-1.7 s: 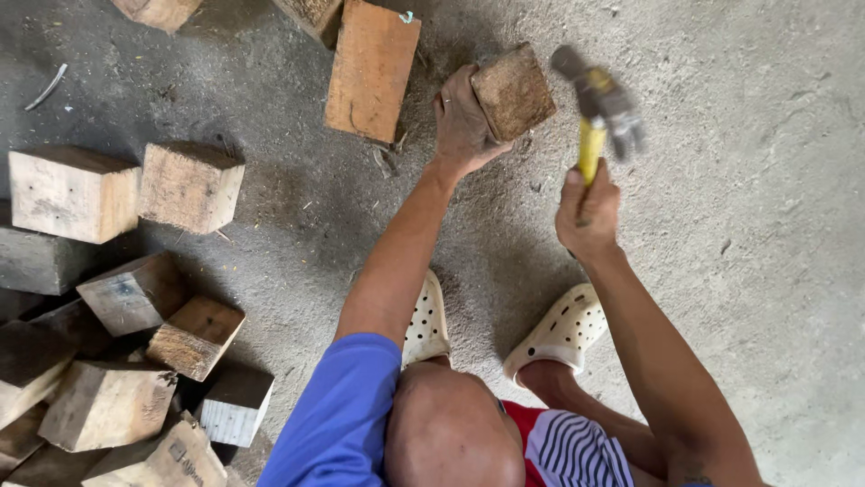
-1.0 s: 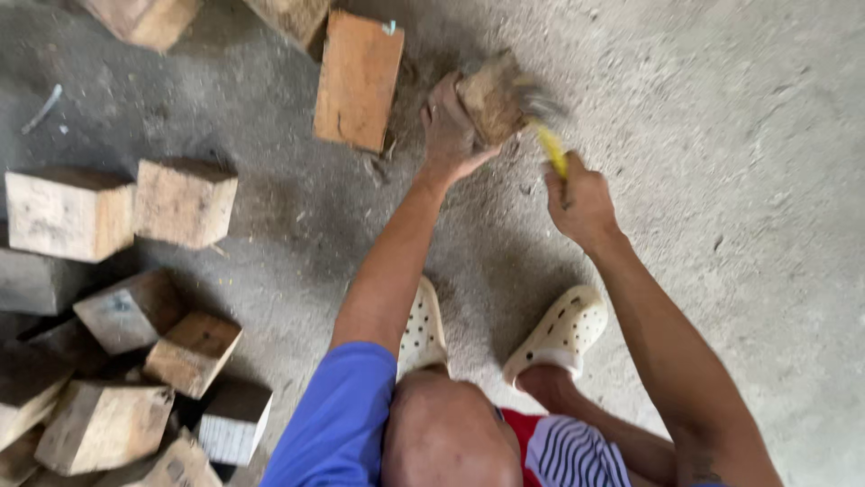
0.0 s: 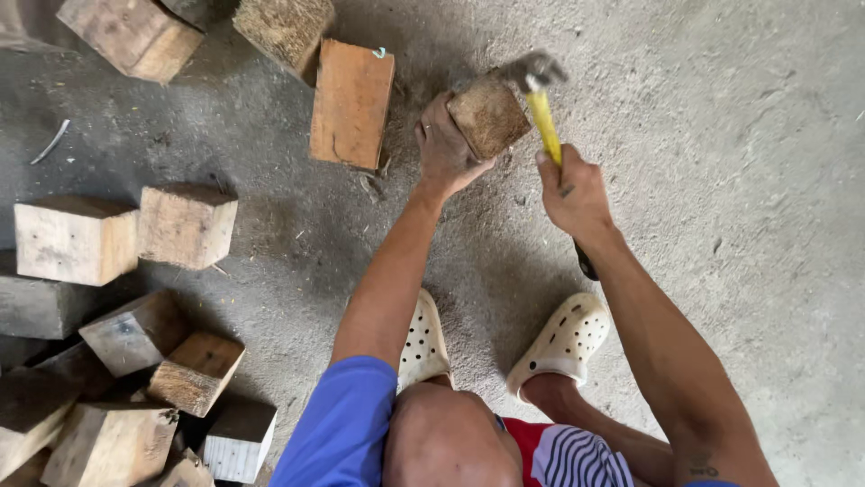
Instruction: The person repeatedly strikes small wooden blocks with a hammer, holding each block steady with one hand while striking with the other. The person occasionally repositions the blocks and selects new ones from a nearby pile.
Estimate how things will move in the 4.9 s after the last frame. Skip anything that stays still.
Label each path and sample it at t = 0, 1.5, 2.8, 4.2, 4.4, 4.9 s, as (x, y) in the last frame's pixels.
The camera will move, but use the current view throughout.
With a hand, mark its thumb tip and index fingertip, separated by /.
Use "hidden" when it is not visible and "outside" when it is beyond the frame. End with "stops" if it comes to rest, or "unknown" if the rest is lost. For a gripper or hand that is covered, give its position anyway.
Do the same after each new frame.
claw hammer with yellow and black handle: (542, 115) (542, 146) (543, 155) (584, 151) (542, 134) (546, 143)
rough brown wooden block: (488, 118) (488, 117) (489, 144) (498, 135) stops
left hand: (499, 163)/(450, 93) (505, 159)/(446, 102) (496, 182)/(463, 115) stops
right hand: (542, 159)/(549, 176) (540, 176)/(543, 190) (551, 187)/(555, 161) (556, 175)/(557, 187) (550, 170)/(553, 182) (549, 174)/(558, 179)

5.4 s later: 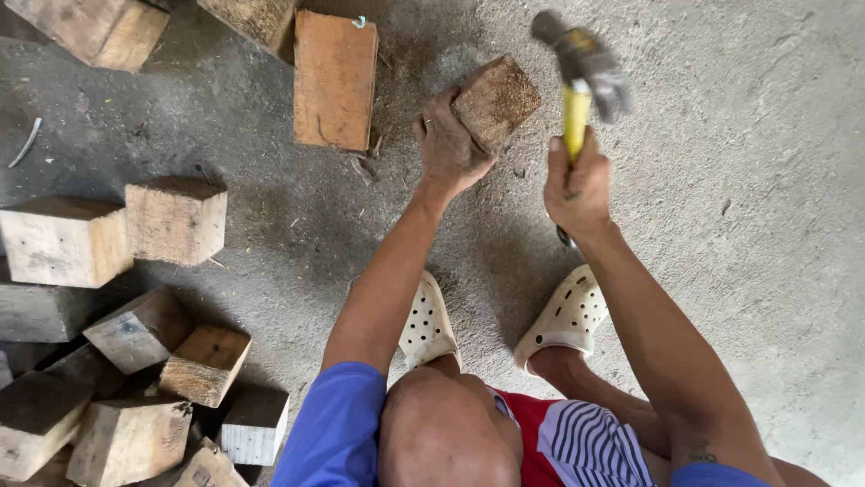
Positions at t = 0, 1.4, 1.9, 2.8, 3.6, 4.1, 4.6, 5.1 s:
claw hammer with yellow and black handle: (577, 108) (569, 116) (538, 123) (564, 126) (535, 147) (546, 172) (557, 170) (552, 163)
right hand: (551, 143)/(552, 146) (552, 156)/(554, 171) (542, 164)/(546, 177) (558, 162)/(558, 179) (536, 176)/(540, 190) (536, 192)/(545, 199) (544, 191)/(546, 207) (549, 192)/(554, 205)

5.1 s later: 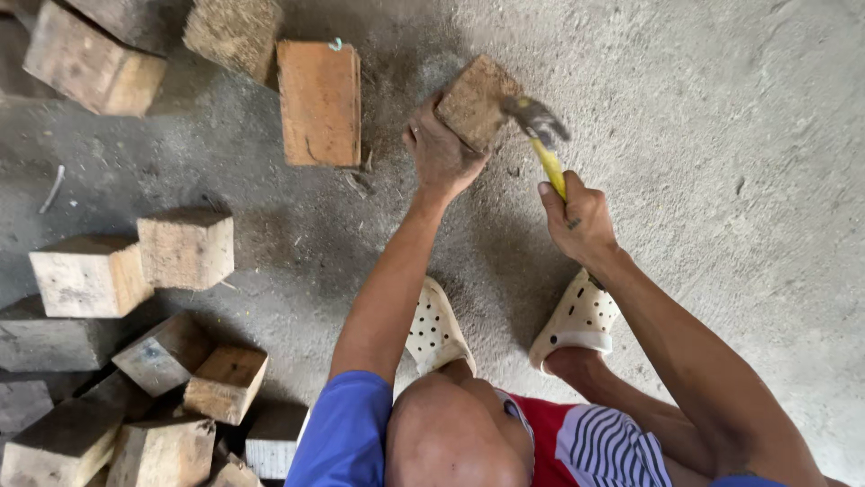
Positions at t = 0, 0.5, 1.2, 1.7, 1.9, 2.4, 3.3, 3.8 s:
claw hammer with yellow and black handle: (547, 158) (544, 162) (579, 146) (556, 132) (562, 146) (582, 128) (568, 115) (566, 131)
right hand: (547, 189)/(555, 201) (546, 188)/(549, 200) (560, 178)/(563, 191) (548, 169)/(556, 188) (549, 171)/(555, 186) (556, 164)/(556, 179) (545, 145)/(545, 161) (549, 166)/(552, 185)

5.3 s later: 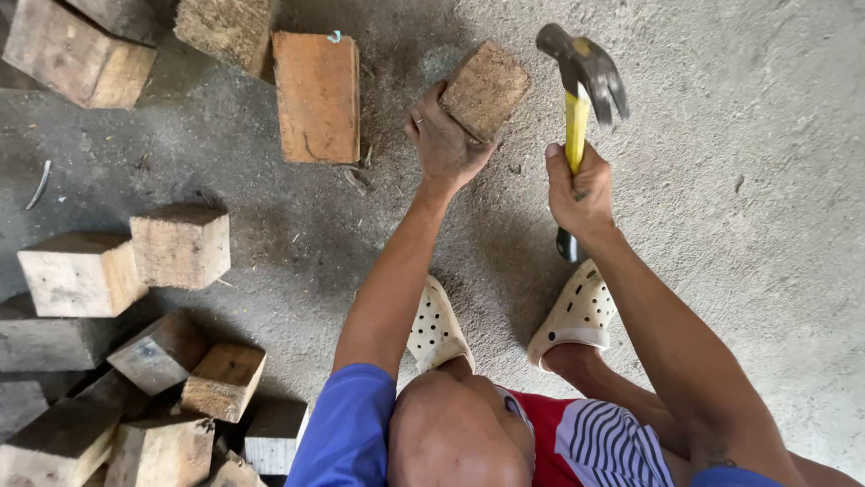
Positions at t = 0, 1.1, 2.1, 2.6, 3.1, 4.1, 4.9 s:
claw hammer with yellow and black handle: (577, 118) (554, 126) (615, 193) (574, 200) (585, 201) (580, 193) (745, 152)
rough brown wooden block: (484, 91) (481, 87) (468, 107) (465, 117) (509, 108) (494, 106) (497, 95)
left hand: (500, 140)/(437, 83) (498, 137)/(437, 80) (459, 128)/(418, 97) (449, 122)/(390, 75) (515, 143)/(506, 117) (508, 155)/(467, 67) (517, 137)/(458, 93)
right hand: (547, 147)/(548, 168) (541, 163)/(547, 185) (628, 232)/(634, 232) (561, 223)/(562, 230) (573, 220)/(572, 230) (567, 214)/(567, 222) (658, 180)/(688, 145)

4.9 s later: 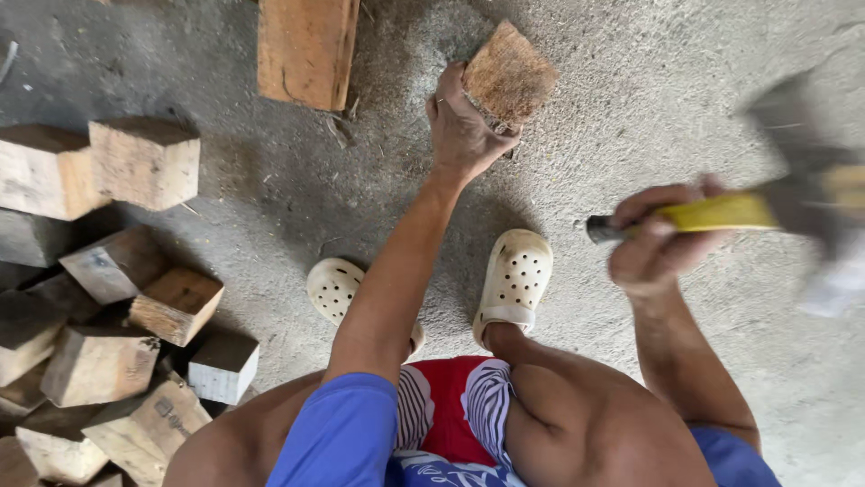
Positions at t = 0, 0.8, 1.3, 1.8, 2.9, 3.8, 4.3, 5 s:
claw hammer with yellow and black handle: (743, 210) (684, 215) (560, 157) (613, 126) (680, 170) (640, 136) (592, 141) (595, 102)
rough brown wooden block: (510, 77) (524, 69) (528, 67) (525, 72) (548, 108) (525, 91) (520, 89) (522, 82)
left hand: (524, 128)/(464, 65) (538, 124)/(469, 59) (545, 127)/(471, 62) (543, 132)/(471, 67) (552, 178)/(486, 111) (534, 144)/(482, 82) (529, 140)/(479, 81) (532, 139)/(481, 70)
right hand: (644, 215)/(685, 186) (623, 199)/(608, 189) (560, 187)/(564, 187) (601, 185)/(593, 190) (656, 219)/(680, 184) (630, 188)/(648, 150) (605, 181)/(606, 142) (608, 149)/(609, 110)

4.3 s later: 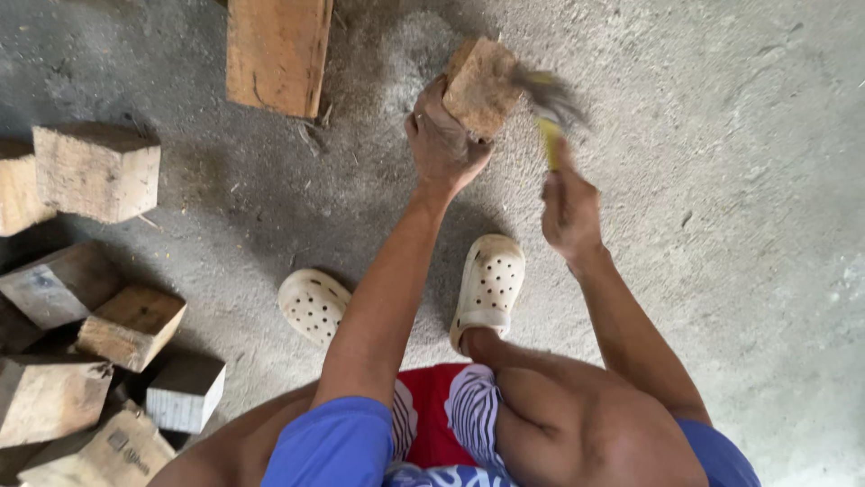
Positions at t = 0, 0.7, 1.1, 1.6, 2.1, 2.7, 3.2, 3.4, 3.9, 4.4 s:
claw hammer with yellow and black handle: (551, 135) (555, 98) (585, 122) (537, 94) (555, 156) (532, 144) (586, 157) (660, 181) (657, 188) (562, 144)
rough brown wooden block: (482, 87) (485, 80) (486, 81) (484, 82) (487, 83) (487, 79) (486, 103) (486, 103) (511, 121) (514, 120)
left hand: (489, 137)/(444, 76) (492, 136)/(445, 66) (488, 136)/(446, 73) (489, 135)/(453, 63) (492, 137)/(449, 68) (499, 138)/(452, 63) (517, 184)/(468, 132) (496, 160)/(427, 80) (490, 162)/(483, 75) (490, 168)/(484, 79)
right hand: (563, 173)/(565, 136) (566, 143)/(567, 106) (571, 162)/(577, 126) (560, 129)/(555, 91) (545, 176)/(546, 157) (530, 168)/(523, 150) (583, 198)/(607, 156) (626, 227)/(681, 194) (618, 220)/(655, 203) (571, 187)/(574, 154)

